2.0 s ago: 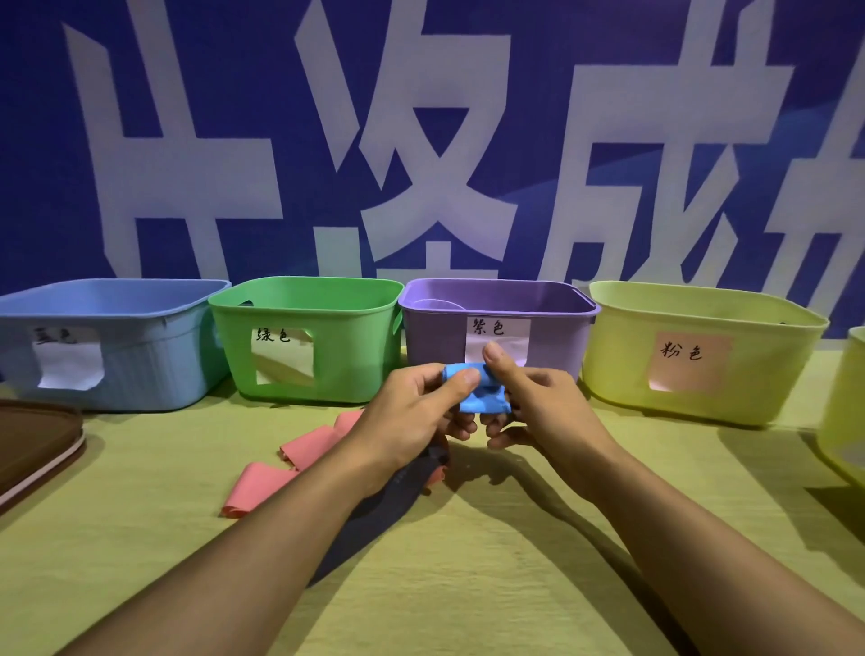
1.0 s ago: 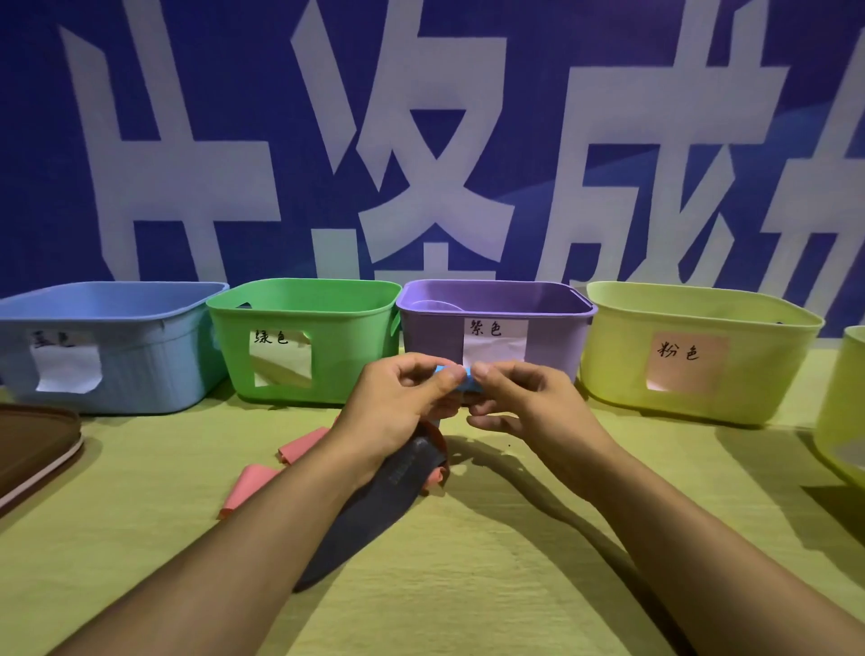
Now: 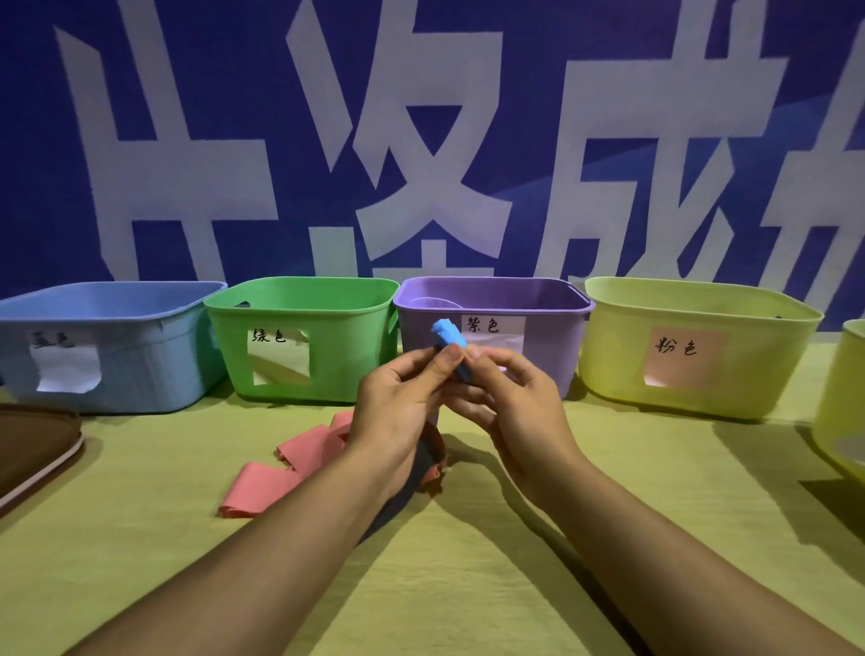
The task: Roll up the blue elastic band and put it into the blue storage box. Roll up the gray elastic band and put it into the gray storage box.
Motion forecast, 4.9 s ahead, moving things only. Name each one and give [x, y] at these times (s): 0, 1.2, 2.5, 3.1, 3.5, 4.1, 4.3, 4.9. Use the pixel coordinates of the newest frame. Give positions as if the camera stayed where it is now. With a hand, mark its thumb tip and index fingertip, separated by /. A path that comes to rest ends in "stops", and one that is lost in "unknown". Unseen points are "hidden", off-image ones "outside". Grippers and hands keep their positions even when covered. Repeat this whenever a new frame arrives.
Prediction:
blue elastic band: [453, 344] [164, 261] hidden hidden hidden hidden hidden hidden
gray elastic band: [403, 495] [403, 495] [403, 495] [261, 504] [324, 282] [323, 251] [364, 257] [479, 470]
pink elastic band: [434, 471] [434, 471] [346, 433] [348, 440] [404, 479] stops
left hand: [456, 357]/[460, 351] [170, 263]/[164, 278] [320, 453]/[320, 455] [332, 421]/[345, 429] [391, 308]/[377, 267] [362, 157]/[402, 164] [380, 147]/[433, 144] [455, 273]/[501, 283]
right hand: [471, 353]/[460, 352] [256, 379]/[273, 380] [311, 471]/[318, 464] [333, 466]/[345, 477] [399, 206]/[389, 226] [361, 39]/[398, 69] outside [465, 137]/[467, 149]

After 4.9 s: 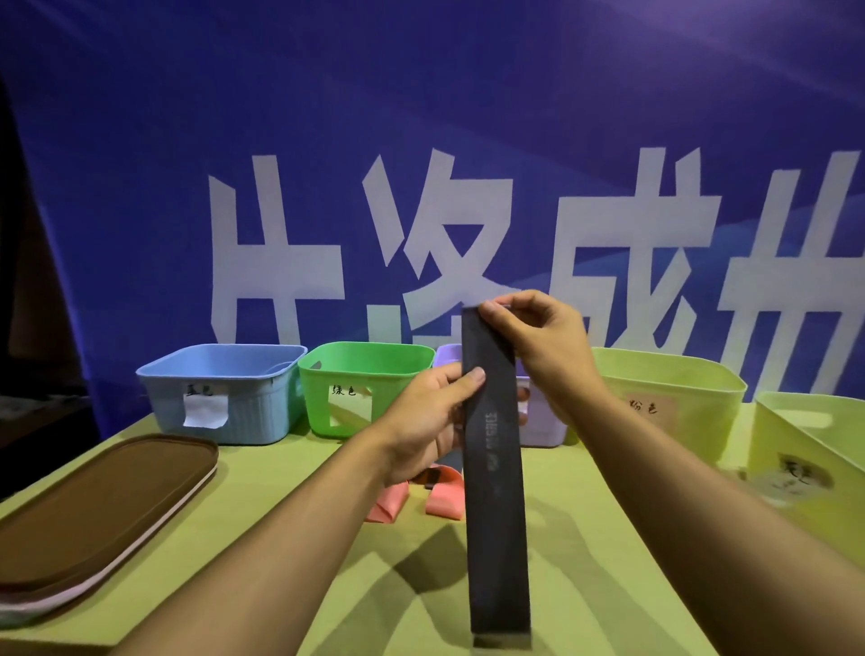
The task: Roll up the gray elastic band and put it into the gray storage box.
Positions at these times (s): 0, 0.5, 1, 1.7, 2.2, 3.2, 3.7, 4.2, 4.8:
gray elastic band: [495, 467] [484, 503] [483, 511] stops
left hand: [483, 373]/[507, 376] [468, 391]/[478, 390] [474, 400]/[477, 408] [467, 399]/[471, 412] [470, 424]/[471, 406] [474, 418]/[477, 415] [476, 426]/[475, 412] [483, 434]/[475, 412] [476, 415]/[475, 422]
right hand: [488, 303]/[489, 305] [487, 388]/[485, 387] [494, 403]/[480, 413] [482, 419]/[480, 418] [489, 415]/[484, 414] [486, 419]/[482, 411] [492, 406]/[482, 417] [483, 424]/[477, 423] [490, 408]/[476, 422]

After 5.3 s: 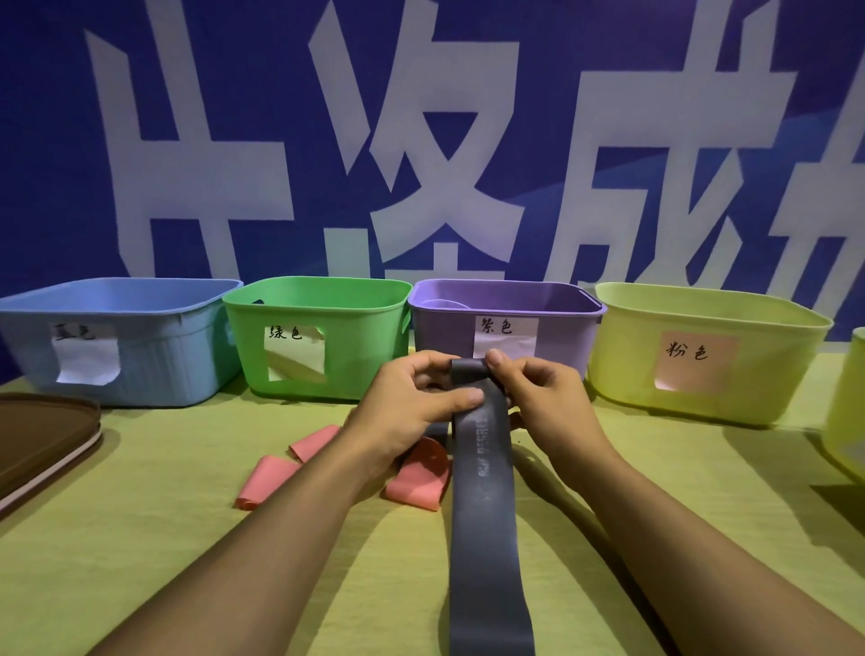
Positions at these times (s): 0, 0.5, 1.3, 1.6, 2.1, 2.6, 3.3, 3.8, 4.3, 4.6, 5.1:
gray elastic band: [484, 498] [480, 491] [472, 481] [478, 480] [474, 468] [472, 470] [475, 464] [470, 450] [462, 435] [463, 426] [462, 425]
left hand: [482, 396]/[473, 370] [466, 392]/[463, 364] [465, 353]/[466, 382] [475, 374]/[476, 377] [472, 379]/[471, 371] [463, 363]/[464, 387] [472, 386]/[464, 374] [471, 400]/[460, 365] [473, 410]/[475, 389] [467, 401]/[479, 389] [460, 360]/[472, 376]
right hand: [492, 351]/[479, 380] [480, 370]/[476, 371] [502, 345]/[478, 382] [496, 345]/[476, 395] [482, 364]/[471, 387] [474, 378]/[467, 385] [487, 354]/[472, 412] [476, 373]/[462, 385] [477, 378]/[469, 365] [474, 379]/[466, 354] [473, 393]/[464, 361]

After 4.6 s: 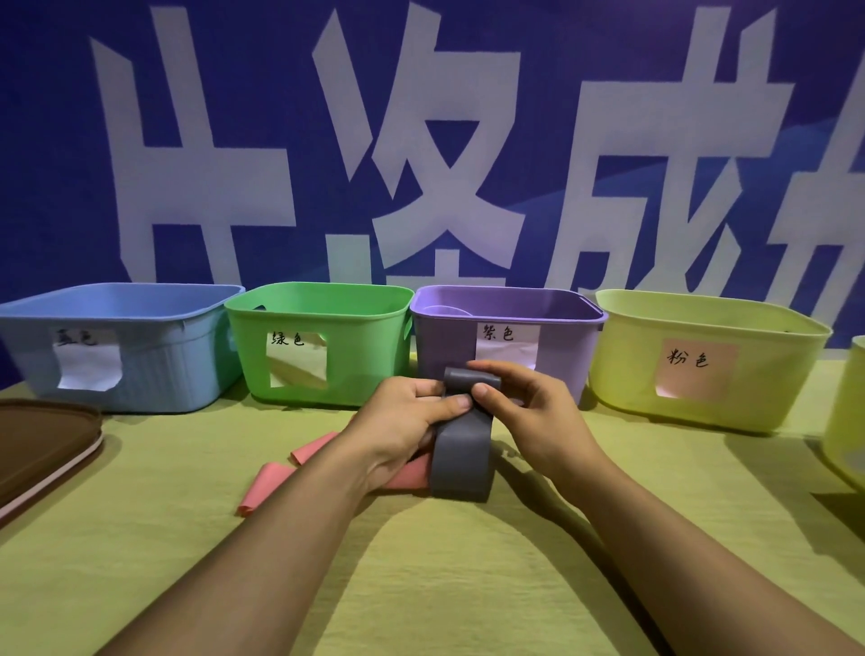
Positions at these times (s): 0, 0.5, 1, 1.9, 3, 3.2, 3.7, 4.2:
gray elastic band: [465, 433] [464, 432] [475, 407] [479, 407] [480, 396] [476, 397] [476, 383] [471, 365]
left hand: [469, 408]/[481, 396] [462, 367]/[475, 383] [466, 373]/[473, 360] [466, 352]/[480, 366] [468, 390]/[478, 372] [464, 398]/[476, 371] [471, 371]/[472, 372] [463, 366]/[461, 350]
right hand: [476, 386]/[469, 361] [476, 400]/[467, 368] [500, 347]/[469, 368] [480, 375]/[464, 385] [488, 362]/[471, 378] [481, 375]/[473, 379] [477, 385]/[482, 358] [477, 373]/[488, 348]

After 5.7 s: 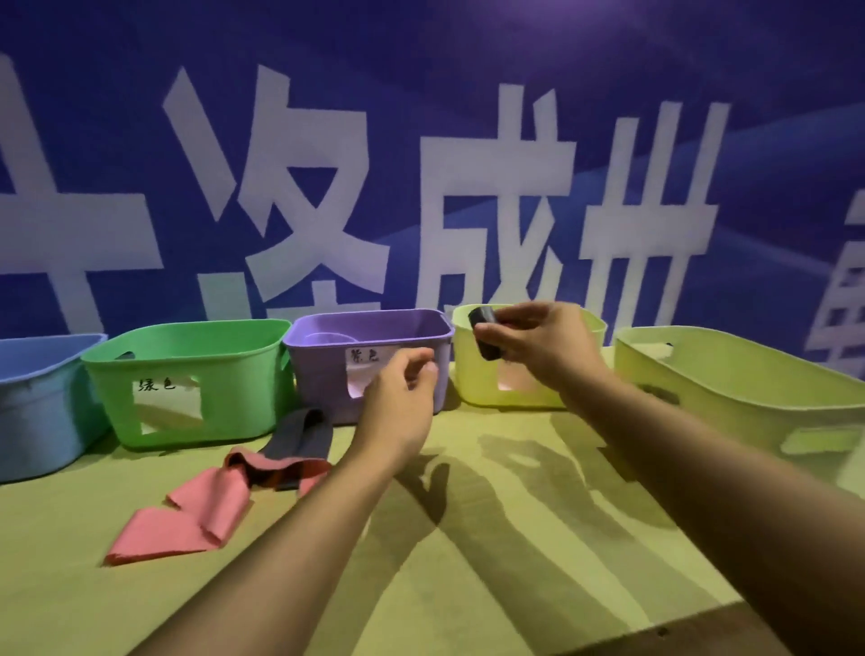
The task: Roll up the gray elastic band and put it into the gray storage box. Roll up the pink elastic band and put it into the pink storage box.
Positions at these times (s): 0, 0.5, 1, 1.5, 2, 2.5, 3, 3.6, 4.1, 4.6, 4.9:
gray elastic band: [485, 333] [732, 396] hidden hidden hidden hidden hidden hidden hidden hidden hidden
pink elastic band: [277, 465] [277, 465] [277, 465] [277, 465] [300, 487] [266, 435] [297, 366] [326, 322] [370, 419] [362, 484] [366, 489]
gray elastic band: [297, 441] [297, 441] [297, 441] [297, 441] [297, 441] [303, 462] [312, 455] [302, 462] [246, 473] stops
left hand: [429, 357]/[434, 346] [612, 347]/[613, 338] [616, 364]/[614, 354] [514, 390]/[512, 376] [286, 465]/[305, 428] [273, 445]/[291, 428] [309, 397]/[312, 401] [319, 345]/[341, 358] [390, 442]/[396, 439] [347, 368]/[338, 372] [345, 364]/[352, 368]
right hand: [476, 324]/[489, 313] [700, 384]/[732, 368] [708, 401]/[711, 391] [540, 339]/[540, 343] [299, 504]/[330, 505] [297, 419]/[275, 418] [286, 309]/[295, 321] [305, 159]/[315, 166] [341, 229]/[353, 237] [350, 352]/[351, 351] [362, 364]/[357, 364]

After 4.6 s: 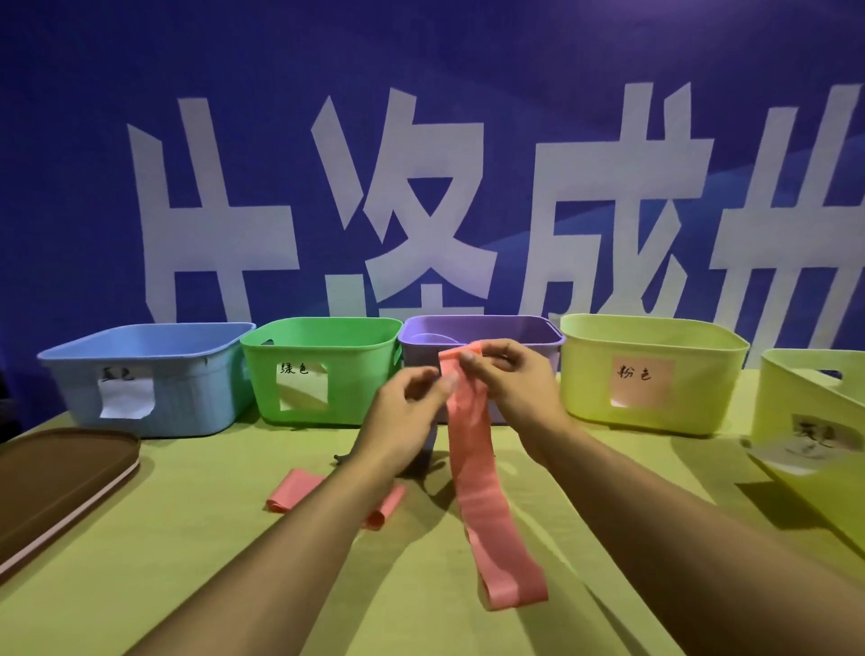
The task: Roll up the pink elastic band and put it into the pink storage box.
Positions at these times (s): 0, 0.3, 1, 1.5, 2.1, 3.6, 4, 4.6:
pink elastic band: [478, 480] [479, 489] [483, 500] [482, 500] [484, 500] [488, 500] [485, 493] [480, 493]
left hand: [465, 367]/[451, 371] [457, 364]/[464, 368] [464, 387]/[467, 371] [459, 380]/[458, 379] [463, 393]/[461, 378] [467, 397]/[465, 387] [465, 390]/[463, 382] [468, 388]/[467, 393]
right hand: [466, 352]/[465, 351] [473, 365]/[467, 365] [477, 382]/[471, 378] [475, 386]/[471, 371] [477, 380]/[470, 384] [477, 378]/[469, 395] [474, 388]/[469, 388] [480, 374]/[466, 393]

